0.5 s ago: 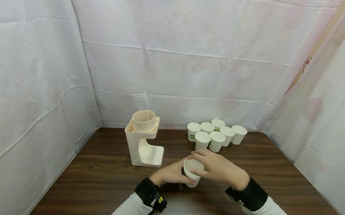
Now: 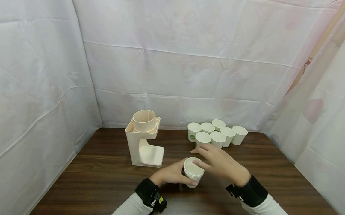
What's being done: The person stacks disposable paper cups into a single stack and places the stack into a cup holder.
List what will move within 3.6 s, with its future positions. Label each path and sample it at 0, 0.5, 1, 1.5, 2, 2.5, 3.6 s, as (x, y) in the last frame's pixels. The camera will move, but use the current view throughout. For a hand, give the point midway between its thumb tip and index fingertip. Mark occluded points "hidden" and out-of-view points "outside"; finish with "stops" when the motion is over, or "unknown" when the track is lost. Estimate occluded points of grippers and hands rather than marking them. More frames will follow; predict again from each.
white paper cup with green logo: (203, 140) (203, 140) (203, 140) (203, 140) (200, 143) (200, 144) (198, 147)
right hand: (192, 159) (198, 149) (200, 145) (199, 140) (197, 138) (195, 139) (193, 143)

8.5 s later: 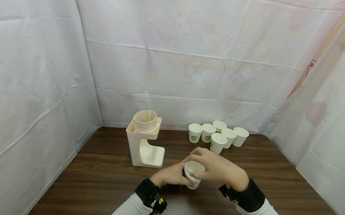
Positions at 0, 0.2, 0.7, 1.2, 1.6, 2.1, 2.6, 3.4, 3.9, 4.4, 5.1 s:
right hand: (188, 170) (188, 171) (188, 173) (187, 170) (190, 164) (199, 156) (208, 148) (215, 140) (214, 137) (214, 137) (213, 140)

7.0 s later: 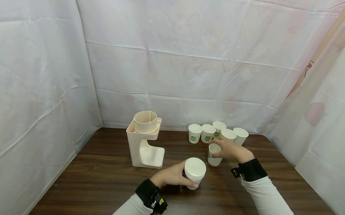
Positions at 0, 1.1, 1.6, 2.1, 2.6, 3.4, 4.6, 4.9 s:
white paper cup with green logo: (215, 155) (215, 153) (214, 152) (212, 151) (207, 154) (201, 163) (195, 169) (195, 170)
right hand: (209, 151) (209, 149) (209, 147) (207, 147) (203, 152) (194, 162) (188, 172) (188, 172)

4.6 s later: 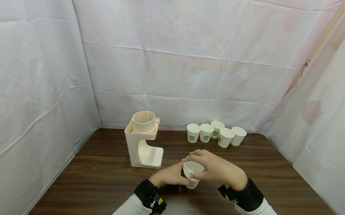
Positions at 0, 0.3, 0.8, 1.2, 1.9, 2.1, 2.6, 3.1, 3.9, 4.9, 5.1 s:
right hand: (186, 171) (186, 171) (186, 172) (185, 171) (188, 169) (189, 168) (193, 166) (197, 158) (195, 148) (191, 139) (190, 136)

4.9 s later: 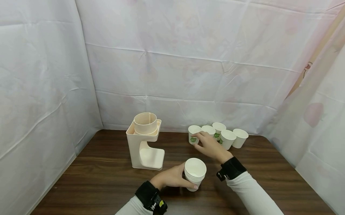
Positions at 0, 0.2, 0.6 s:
right hand: (192, 141) (192, 138) (191, 134)

